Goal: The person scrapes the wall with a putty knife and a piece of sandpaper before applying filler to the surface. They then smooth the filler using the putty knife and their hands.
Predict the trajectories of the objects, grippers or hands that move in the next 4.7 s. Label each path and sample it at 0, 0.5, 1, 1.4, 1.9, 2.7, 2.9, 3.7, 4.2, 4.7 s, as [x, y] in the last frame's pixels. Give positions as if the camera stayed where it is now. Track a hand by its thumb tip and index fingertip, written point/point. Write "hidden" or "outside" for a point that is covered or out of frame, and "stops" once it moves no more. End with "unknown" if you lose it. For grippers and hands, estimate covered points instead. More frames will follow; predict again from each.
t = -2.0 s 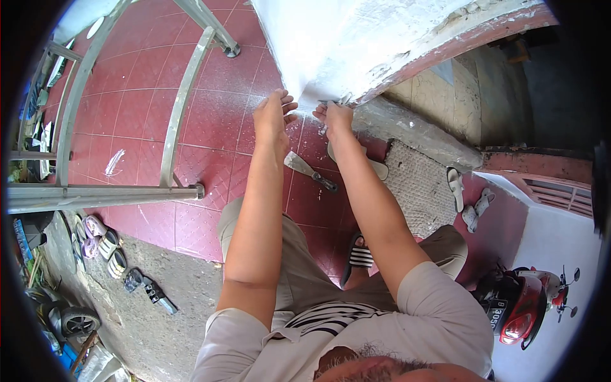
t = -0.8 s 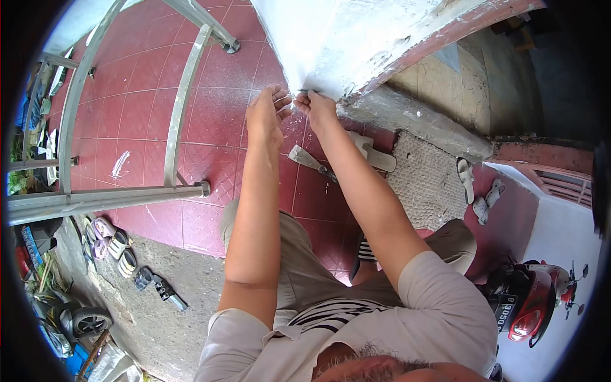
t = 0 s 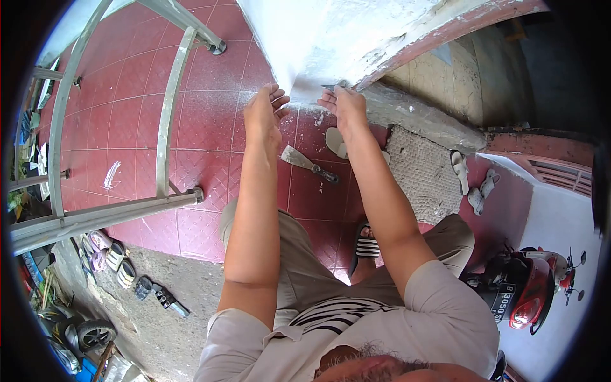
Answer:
small folded gray sandpaper: [330, 87] [304, 89] [293, 96] [297, 101] [301, 88] [297, 90] [291, 90] [314, 80] [369, 117] [361, 124]
left hand: [267, 82]/[275, 82] [264, 85]/[273, 85] [253, 89]/[262, 89] [253, 89]/[262, 88] [254, 87]/[264, 87] [250, 89]/[259, 88] [251, 88]/[261, 87] [252, 86]/[262, 85] [282, 81]/[283, 83] [326, 77]/[306, 43]
right hand: [336, 85]/[328, 88] [309, 87]/[304, 86] [300, 93]/[296, 90] [305, 97]/[301, 97] [308, 86]/[303, 85] [299, 92]/[295, 87] [298, 86]/[293, 84] [320, 80]/[313, 82] [377, 116]/[374, 126] [367, 124]/[369, 130]

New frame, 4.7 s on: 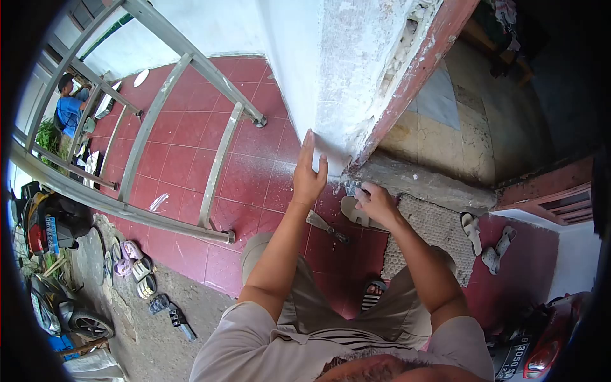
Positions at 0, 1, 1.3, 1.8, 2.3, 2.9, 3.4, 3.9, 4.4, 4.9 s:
small folded gray sandpaper: [353, 188] [367, 191] [363, 194] [356, 194] [350, 181] [297, 150] [307, 130] [305, 148] [307, 128] [308, 151]
left hand: [323, 154]/[309, 130] [326, 150]/[310, 128] [320, 149]/[308, 131] [316, 155]/[307, 137] [327, 164]/[325, 165] [301, 153]/[300, 155] [309, 142]/[307, 132] [307, 150]/[306, 141] [310, 141]/[309, 134] [309, 157]/[308, 154]
right hand: [357, 187]/[360, 193] [369, 192]/[374, 194] [366, 194]/[371, 195] [357, 194]/[363, 196] [352, 184]/[355, 189] [347, 173]/[346, 170] [355, 180]/[355, 178] [356, 181]/[355, 180] [361, 181]/[361, 180] [357, 185]/[357, 182]

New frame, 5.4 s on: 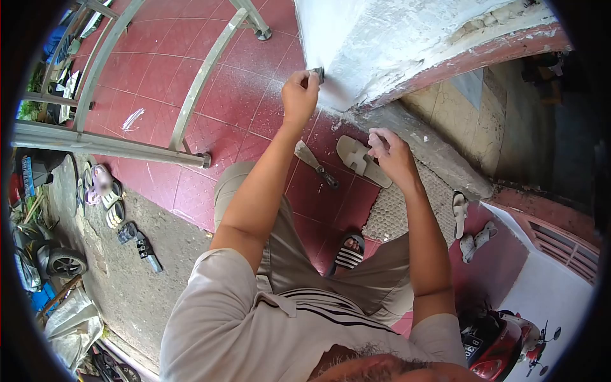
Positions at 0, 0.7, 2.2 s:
small folded gray sandpaper: [318, 75] [311, 108] hidden
left hand: [313, 72]/[314, 73] [305, 97]/[298, 92] [292, 79]/[305, 78]
right hand: [373, 134]/[372, 130] [368, 138]/[369, 135] [313, 67]/[288, 58]

